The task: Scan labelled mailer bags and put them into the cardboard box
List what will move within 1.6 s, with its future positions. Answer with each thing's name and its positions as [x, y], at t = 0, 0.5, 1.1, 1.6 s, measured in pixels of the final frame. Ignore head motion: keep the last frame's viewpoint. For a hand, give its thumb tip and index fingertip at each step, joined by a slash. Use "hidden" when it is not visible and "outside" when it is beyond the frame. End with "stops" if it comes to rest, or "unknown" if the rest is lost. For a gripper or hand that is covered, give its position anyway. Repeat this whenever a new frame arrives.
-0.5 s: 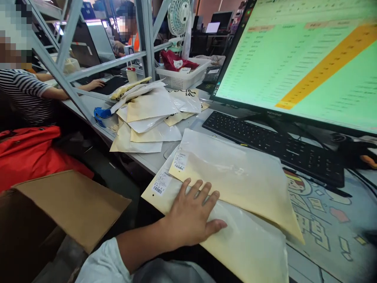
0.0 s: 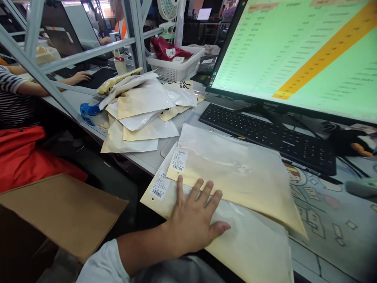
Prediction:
grey handheld barcode scanner: hidden hidden [321, 184] [353, 221]
left hand: [229, 221]/[222, 191] [233, 224]/[221, 190] [198, 185]/[193, 167] [175, 163]/[163, 161]

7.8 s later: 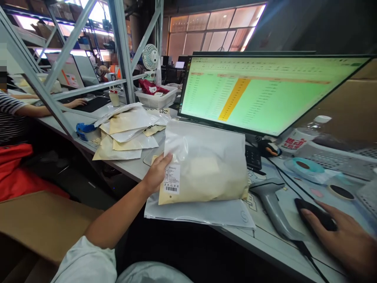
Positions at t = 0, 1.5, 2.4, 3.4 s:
black computer mouse: [315, 214] [318, 216] [322, 218] [321, 217]
puffy white and yellow labelled mailer bag: [204, 165] [168, 165] [168, 167] [165, 167]
left hand: [177, 153]/[179, 156] [152, 156]/[147, 155] [146, 151]/[144, 154] [139, 151]/[137, 155]
right hand: [304, 209]/[311, 202] [314, 216]/[311, 204] stops

